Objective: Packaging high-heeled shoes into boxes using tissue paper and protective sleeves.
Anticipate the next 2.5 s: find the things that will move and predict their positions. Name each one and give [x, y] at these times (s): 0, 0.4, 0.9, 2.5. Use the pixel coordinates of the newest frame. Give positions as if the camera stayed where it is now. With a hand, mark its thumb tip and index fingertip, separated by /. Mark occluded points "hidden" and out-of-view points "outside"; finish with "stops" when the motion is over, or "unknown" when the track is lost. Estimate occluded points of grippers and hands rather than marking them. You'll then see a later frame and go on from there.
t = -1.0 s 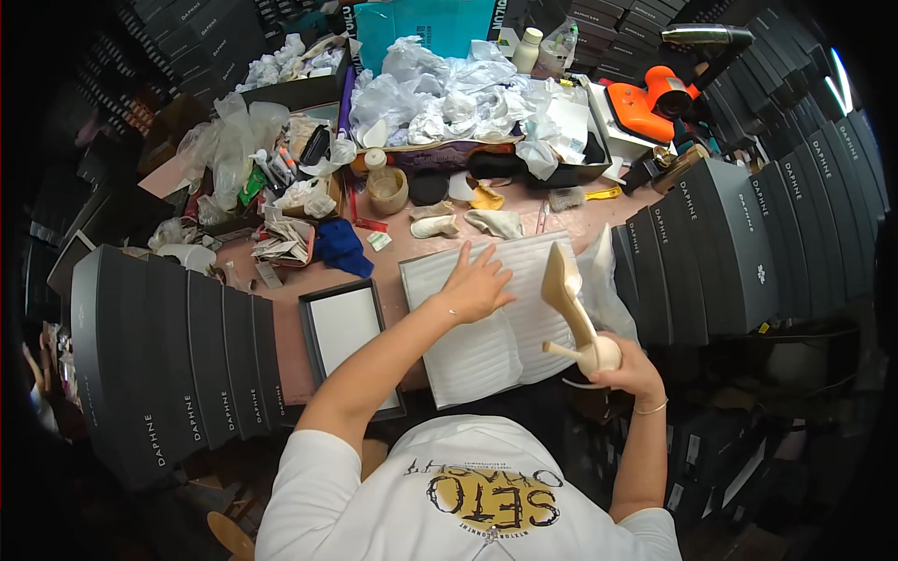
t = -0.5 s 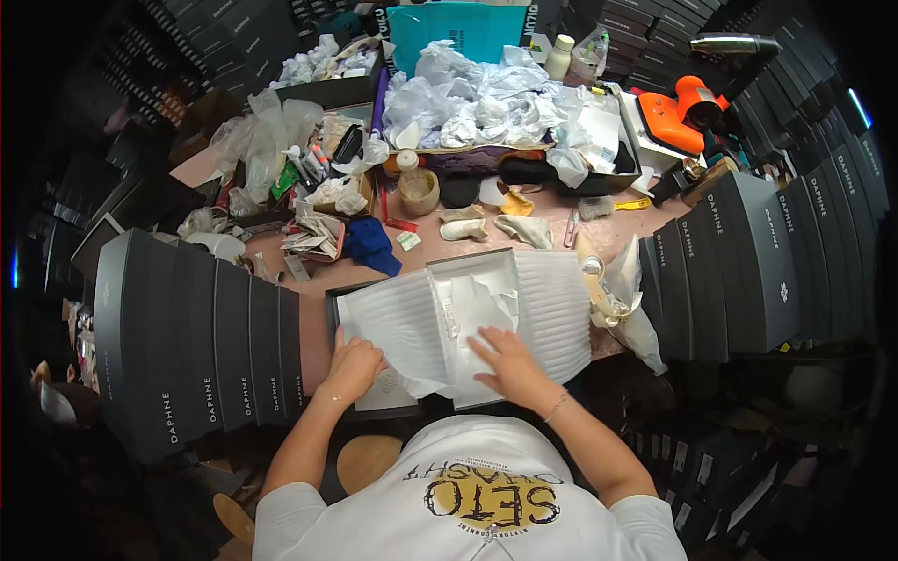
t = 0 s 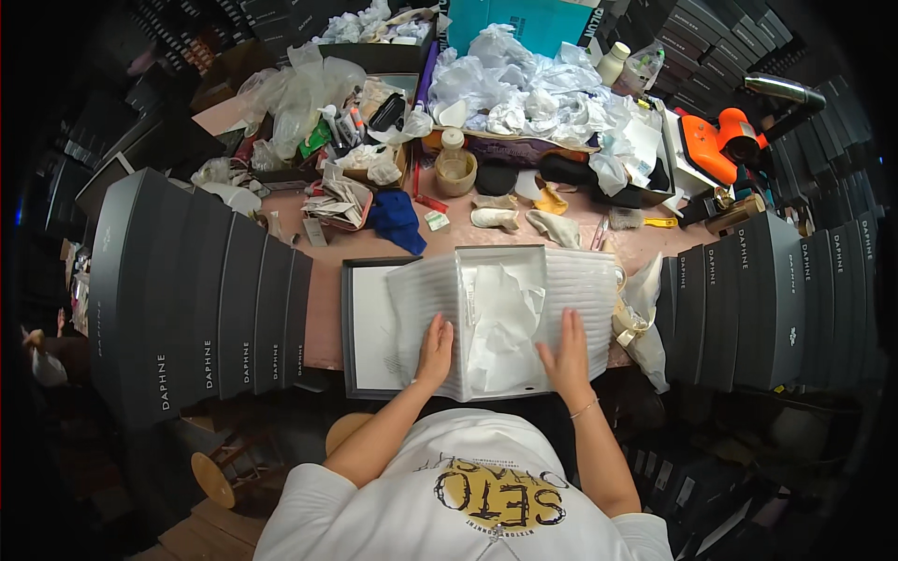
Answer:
beige high-heeled shoe: [623, 314] [623, 314] [623, 314] [580, 372]
white ribbed foam wrapping sheet: [501, 320] [509, 312] [533, 317] [581, 312]
left hand: [446, 326]/[441, 316] [443, 302]/[450, 301] [482, 290]/[460, 273] [524, 341]/[549, 313]
right hand: [548, 338]/[564, 314] [538, 342]/[543, 322] [486, 333]/[485, 323] [624, 396]/[585, 366]

